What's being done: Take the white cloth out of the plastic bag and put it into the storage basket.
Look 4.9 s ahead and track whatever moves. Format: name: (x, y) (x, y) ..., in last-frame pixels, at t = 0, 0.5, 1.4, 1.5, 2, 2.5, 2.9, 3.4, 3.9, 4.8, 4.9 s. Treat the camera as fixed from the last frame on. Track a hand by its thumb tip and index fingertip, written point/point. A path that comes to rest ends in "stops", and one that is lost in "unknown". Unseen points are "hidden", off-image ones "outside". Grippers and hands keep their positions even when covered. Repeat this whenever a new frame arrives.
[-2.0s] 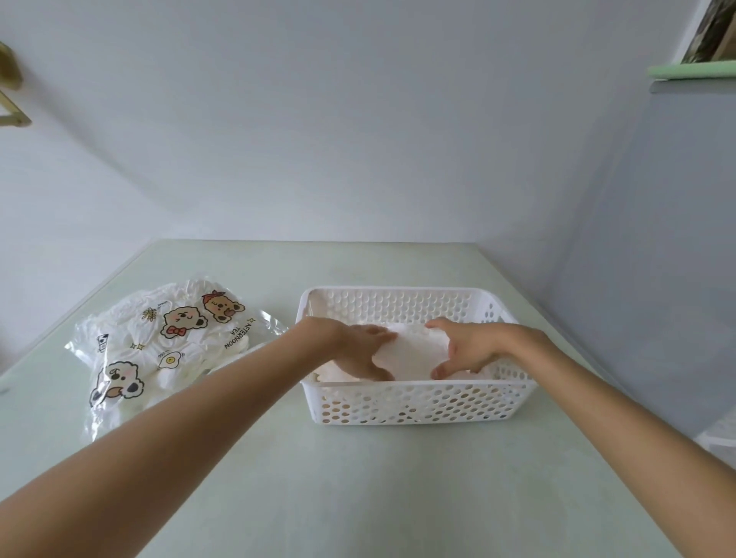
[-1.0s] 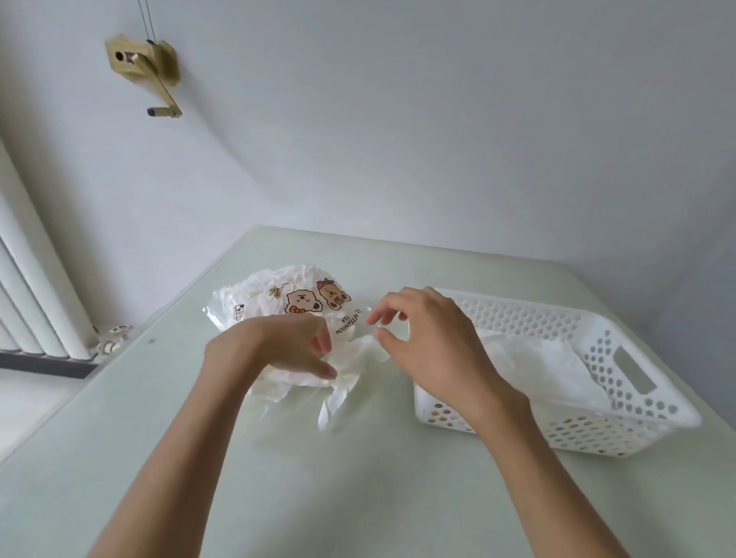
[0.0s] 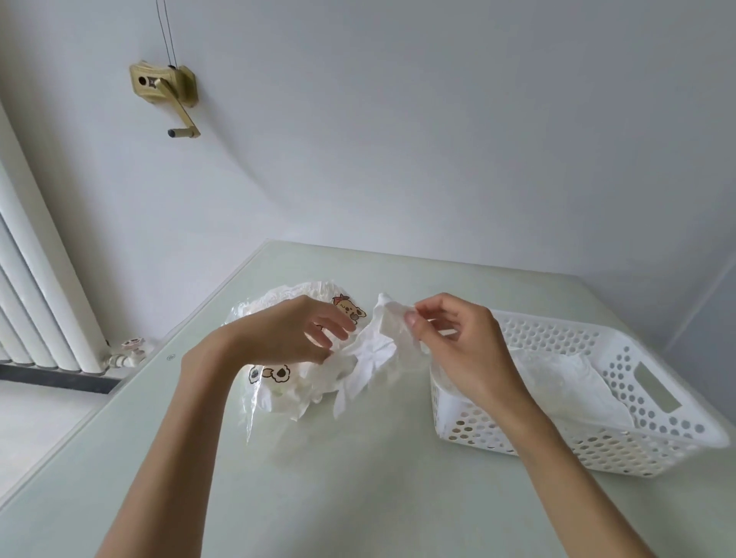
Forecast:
thin white glove: (377, 343) (420, 340) (529, 340) (532, 331) (628, 334) (594, 313) (598, 309) (535, 348) (524, 374) (533, 378) (533, 378)
left hand: (337, 358)/(358, 335) (397, 306)/(399, 318) (529, 292)/(529, 313) (529, 284)/(519, 317) (588, 296)/(601, 317) (546, 236)/(525, 277) (576, 263)/(561, 281) (520, 301)/(484, 318) (531, 323)/(522, 307) (518, 354)/(526, 334) (519, 381)/(521, 343)
right hand: (406, 312)/(409, 320) (419, 334)/(421, 311) (547, 262)/(551, 263) (583, 274)/(579, 275) (677, 225)/(661, 229) (670, 246)/(661, 247) (659, 244)/(661, 244) (607, 320)/(604, 323) (597, 354)/(596, 342) (593, 318)/(585, 302) (548, 372)/(537, 349)

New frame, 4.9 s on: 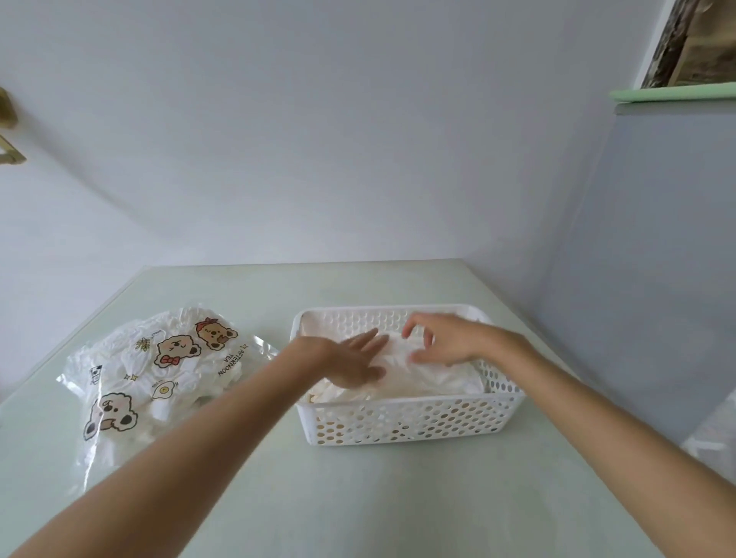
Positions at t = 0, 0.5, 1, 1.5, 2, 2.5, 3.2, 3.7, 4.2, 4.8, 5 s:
thin white glove: hidden hidden hidden hidden hidden hidden hidden hidden (174, 421) (190, 393) (193, 397)
left hand: (384, 370)/(389, 333) (385, 381)/(374, 343) (207, 407)/(199, 379) (202, 395)/(200, 387) (164, 371)/(162, 370) (131, 381)/(143, 388) (120, 422)/(93, 426) (100, 436)/(98, 413) (147, 436)/(168, 376) (166, 418)/(184, 355) (197, 374)/(204, 342)
right hand: (408, 357)/(402, 336) (416, 382)/(416, 340) (295, 334)/(287, 330) (238, 395)/(221, 403) (200, 381)/(187, 381) (169, 413)/(160, 413) (149, 434)/(133, 443) (106, 457)/(141, 431) (202, 414)/(199, 416) (213, 354)/(211, 359) (226, 350)/(215, 356)

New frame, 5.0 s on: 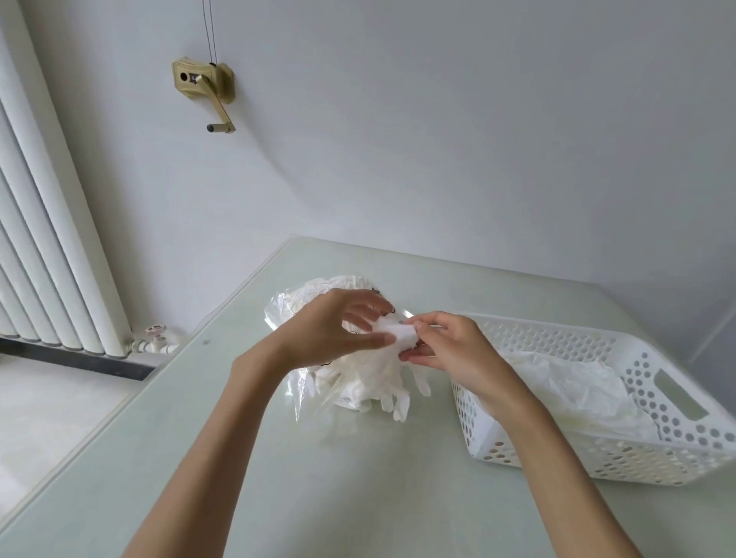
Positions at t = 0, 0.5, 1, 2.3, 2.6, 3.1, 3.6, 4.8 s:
thin white glove: (382, 359) (394, 355) (446, 346) (671, 396) (658, 341) (620, 338) (635, 347) (613, 361)
left hand: (396, 340)/(395, 313) (409, 347)/(396, 329) (382, 377)/(375, 337) (683, 362)/(668, 314) (647, 283)/(643, 294) (566, 320)/(552, 316) (631, 300)/(612, 305) (611, 325)/(594, 307)
right hand: (415, 325)/(401, 328) (406, 326)/(408, 335) (478, 284)/(472, 296) (663, 284)/(668, 300) (681, 315)/(604, 325) (667, 299)/(644, 300) (640, 261)/(617, 252) (689, 333)/(669, 319)

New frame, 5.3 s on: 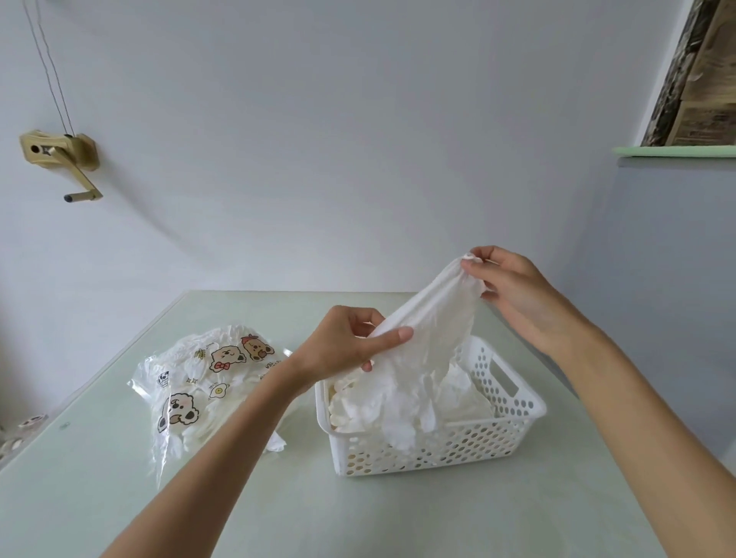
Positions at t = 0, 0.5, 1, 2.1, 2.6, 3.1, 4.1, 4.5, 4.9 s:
thin white glove: (420, 349) (427, 312) (422, 363) (415, 396) (412, 397) (406, 395) stops
left hand: (413, 332)/(389, 349) (379, 284)/(386, 301) (389, 317)/(384, 317) (367, 374)/(369, 373) (403, 375)/(371, 373) (357, 360)/(377, 355) (386, 368)/(378, 333) (238, 424)/(238, 399) (235, 412)/(240, 402)
right hand: (460, 262)/(460, 265) (489, 265)/(489, 264) (475, 327)/(477, 327) (461, 363)/(470, 361) (473, 362)/(455, 349) (454, 374)/(441, 377) (445, 379)/(436, 366) (271, 386)/(264, 389) (257, 400)/(265, 393)

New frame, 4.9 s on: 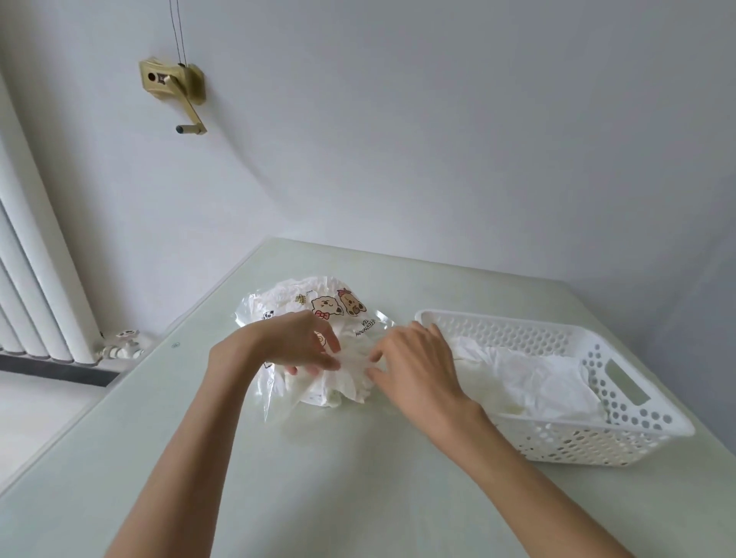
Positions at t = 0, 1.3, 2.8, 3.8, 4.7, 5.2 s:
thin white glove: (347, 370) (339, 363) (386, 337) (474, 314) (549, 328) (566, 316)
left hand: (339, 363)/(340, 354) (327, 339)/(328, 335) (374, 350)/(365, 340) (351, 354)/(351, 365) (564, 330)/(535, 327) (535, 269)/(524, 298)
right hand: (363, 356)/(368, 349) (363, 352)/(368, 360) (409, 301)/(409, 322) (515, 264)/(497, 279) (595, 276)/(582, 290) (627, 269)/(627, 293)

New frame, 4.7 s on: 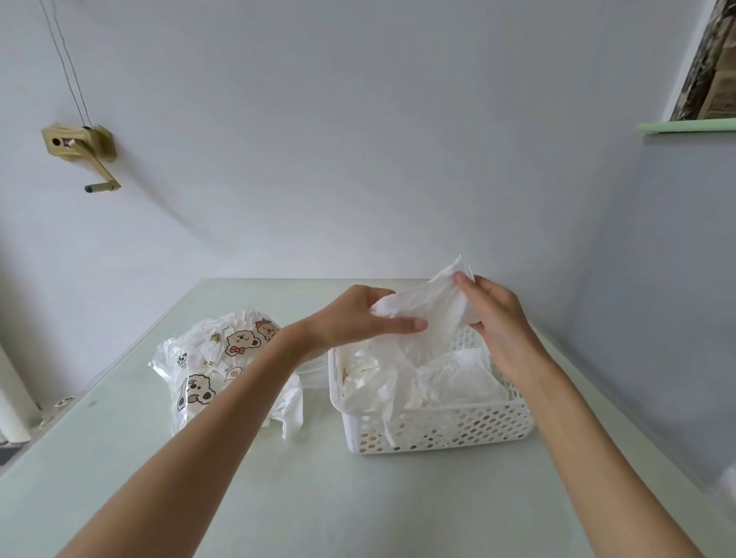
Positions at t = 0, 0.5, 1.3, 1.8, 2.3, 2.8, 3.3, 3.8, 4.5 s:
thin white glove: (414, 328) (428, 311) (423, 371) (418, 377) stops
thin white glove: hidden hidden hidden hidden hidden hidden (269, 401) (263, 406) (292, 354)
left hand: (424, 327)/(409, 328) (405, 277)/(401, 304) (420, 333)/(400, 347) (425, 331)/(425, 313) (422, 408)/(423, 342) (391, 360)/(384, 323) (262, 409)/(256, 387) (257, 378)/(249, 399) (279, 384)/(296, 323)
right hand: (452, 276)/(443, 290) (477, 266)/(476, 287) (480, 342)/(476, 335) (474, 344)/(477, 329) (464, 383)/(439, 352) (454, 355)/(443, 331) (284, 398)/(278, 400) (282, 412)/(277, 418) (316, 313)/(311, 321)

